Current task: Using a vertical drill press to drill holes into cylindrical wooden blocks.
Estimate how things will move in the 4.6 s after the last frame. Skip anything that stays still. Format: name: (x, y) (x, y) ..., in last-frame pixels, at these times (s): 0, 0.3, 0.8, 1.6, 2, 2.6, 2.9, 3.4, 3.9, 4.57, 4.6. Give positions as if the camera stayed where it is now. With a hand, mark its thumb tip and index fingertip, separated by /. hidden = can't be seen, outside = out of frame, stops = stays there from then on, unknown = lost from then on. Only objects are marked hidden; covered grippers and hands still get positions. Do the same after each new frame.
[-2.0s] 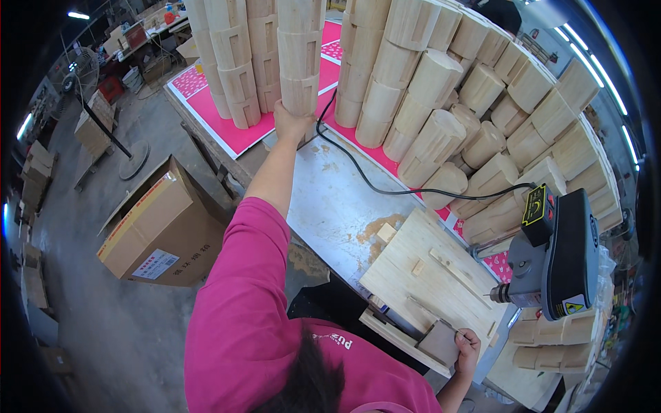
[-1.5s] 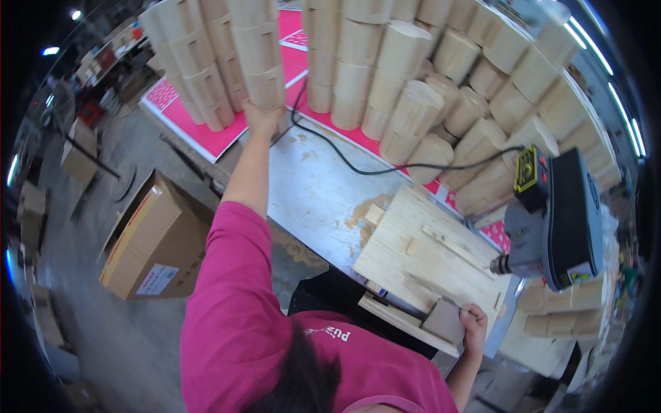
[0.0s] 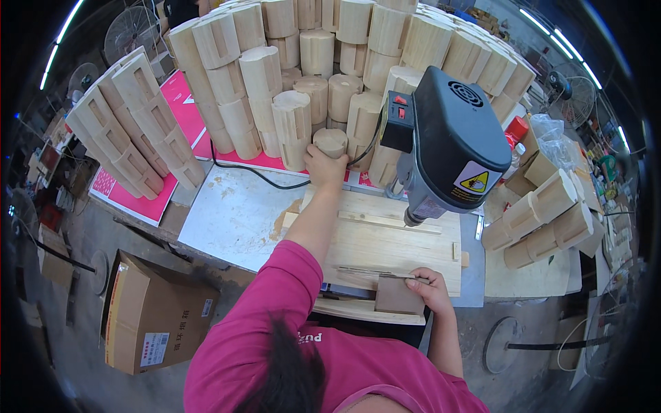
cylindrical slotted wooden block: (329, 148) (331, 144) (292, 193) (333, 259) (370, 260) (400, 238) (385, 230) (383, 231) (382, 231) (393, 232) (397, 233)
wooden drilling jig with metal guide: (382, 297) (382, 298) (383, 305) (399, 271) (406, 268) (424, 251) (411, 243) (411, 244) (411, 243) (420, 245) (425, 246)
drill press feed handle with red knob: hidden hidden hidden (506, 140) (506, 140) (506, 140) (506, 140) (506, 140) (484, 218) (507, 158) (507, 142)
left hand: (342, 156)/(315, 148) (338, 159)/(312, 143) (289, 184)/(277, 151) (347, 250)/(355, 235) (341, 192)/(354, 192) (376, 266)/(370, 232) (361, 254)/(359, 227) (358, 255)/(357, 232) (358, 255)/(357, 232) (366, 257)/(365, 236) (370, 257)/(369, 236)
right hand: (407, 283)/(408, 278) (408, 283)/(408, 280) (425, 290)/(424, 280) (435, 269)/(435, 258) (423, 269)/(427, 257) (445, 250)/(455, 236) (429, 241)/(439, 226) (516, 145)/(517, 133) (490, 218)/(485, 222) (505, 150)/(504, 160) (504, 140)/(503, 149)

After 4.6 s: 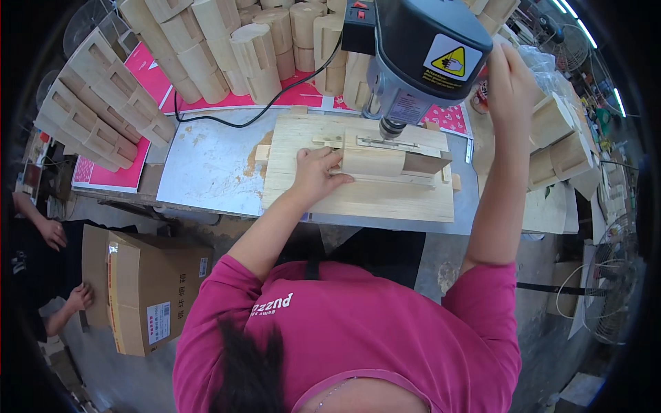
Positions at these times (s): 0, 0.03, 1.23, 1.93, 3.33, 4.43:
cylindrical slotted wooden block: (374, 153) (379, 153) (384, 151) (358, 191) (367, 173) (365, 152)
wooden drilling jig with metal guide: (406, 166) (411, 167) (414, 161) (422, 204) (398, 194) (398, 165)
drill press feed handle with red knob: (493, 64) (491, 49) (488, 43) hidden (492, 46) (499, 56)
left hand: (348, 182)/(345, 159) (352, 182)/(349, 159) (358, 179)/(352, 160) (332, 204)/(318, 194) (345, 200)/(340, 161) (337, 181)/(335, 153)
right hand: (489, 55)/(490, 68) (487, 46)/(487, 57) (486, 38)/(480, 35) (449, 193)/(446, 191) (420, 193)/(425, 181) (498, 43)/(493, 34)

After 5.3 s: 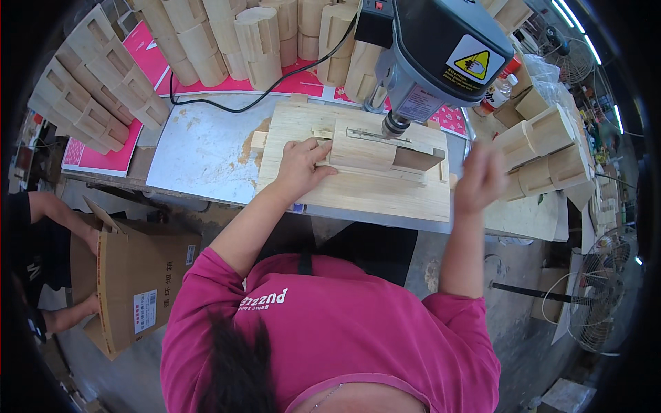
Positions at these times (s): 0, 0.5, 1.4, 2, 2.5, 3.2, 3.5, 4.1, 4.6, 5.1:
cylindrical slotted wooden block: (364, 146) (387, 148) (390, 149) (382, 154) (277, 188) (320, 194) (357, 183) (389, 168) (393, 157) (394, 156)
wooden drilling jig with metal guide: (397, 161) (417, 164) (422, 165) (413, 173) (376, 239) (387, 222) (395, 204) (421, 192) (423, 182) (424, 180)
drill press feed handle with red knob: (473, 145) (510, 66) (520, 62) hidden hidden hidden hidden hidden hidden hidden
left hand: (334, 174)/(333, 146) (356, 174)/(356, 146) (367, 173)/(365, 150) (354, 179)/(349, 157) (247, 164)/(252, 178) (295, 169)/(289, 189) (336, 169)/(332, 185) (361, 199)/(359, 161) (362, 186)/(363, 155) (361, 187)/(361, 155)
right hand: (473, 137)/(468, 144) (508, 55)/(503, 65) (518, 54)/(511, 49) (428, 173)/(432, 157) (404, 223)/(405, 219) (429, 222)/(432, 207) (419, 203)/(422, 191) (439, 185)/(447, 170) (443, 177)/(453, 163) (443, 174)/(453, 162)

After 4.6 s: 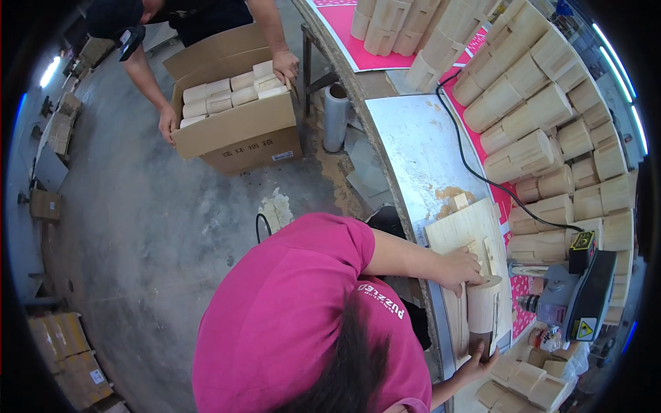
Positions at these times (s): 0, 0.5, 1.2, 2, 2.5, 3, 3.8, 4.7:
cylindrical slotted wooden block: (483, 304) (485, 304) (484, 303) (483, 305) (470, 290) (490, 295) (495, 288) (493, 290)
wooden drilling jig with metal guide: (476, 336) (478, 335) (477, 336) (477, 334) (467, 320) (490, 323) stops
right hand: (483, 345)/(495, 345) (484, 343)/(495, 344) (484, 342)/(497, 344) (476, 347)/(491, 350) (471, 333)/(487, 333) (490, 333)/(505, 333) (488, 323)/(504, 340) (476, 318)/(497, 340)

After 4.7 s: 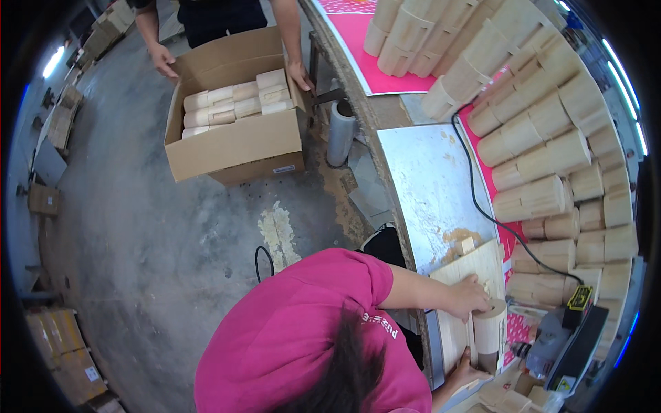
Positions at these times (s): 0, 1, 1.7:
cylindrical slotted wooden block: (489, 326) (480, 316) (480, 316)
wooden drilling jig with metal guide: (482, 355) (477, 342) (477, 341)
drill press feed handle with red knob: hidden (571, 371) (531, 387)
left hand: (462, 323)/(484, 313) (456, 312)/(475, 303) (457, 309)/(471, 301)
right hand: (470, 350)/(488, 369) (572, 392)/(575, 382) (534, 391)/(533, 390)

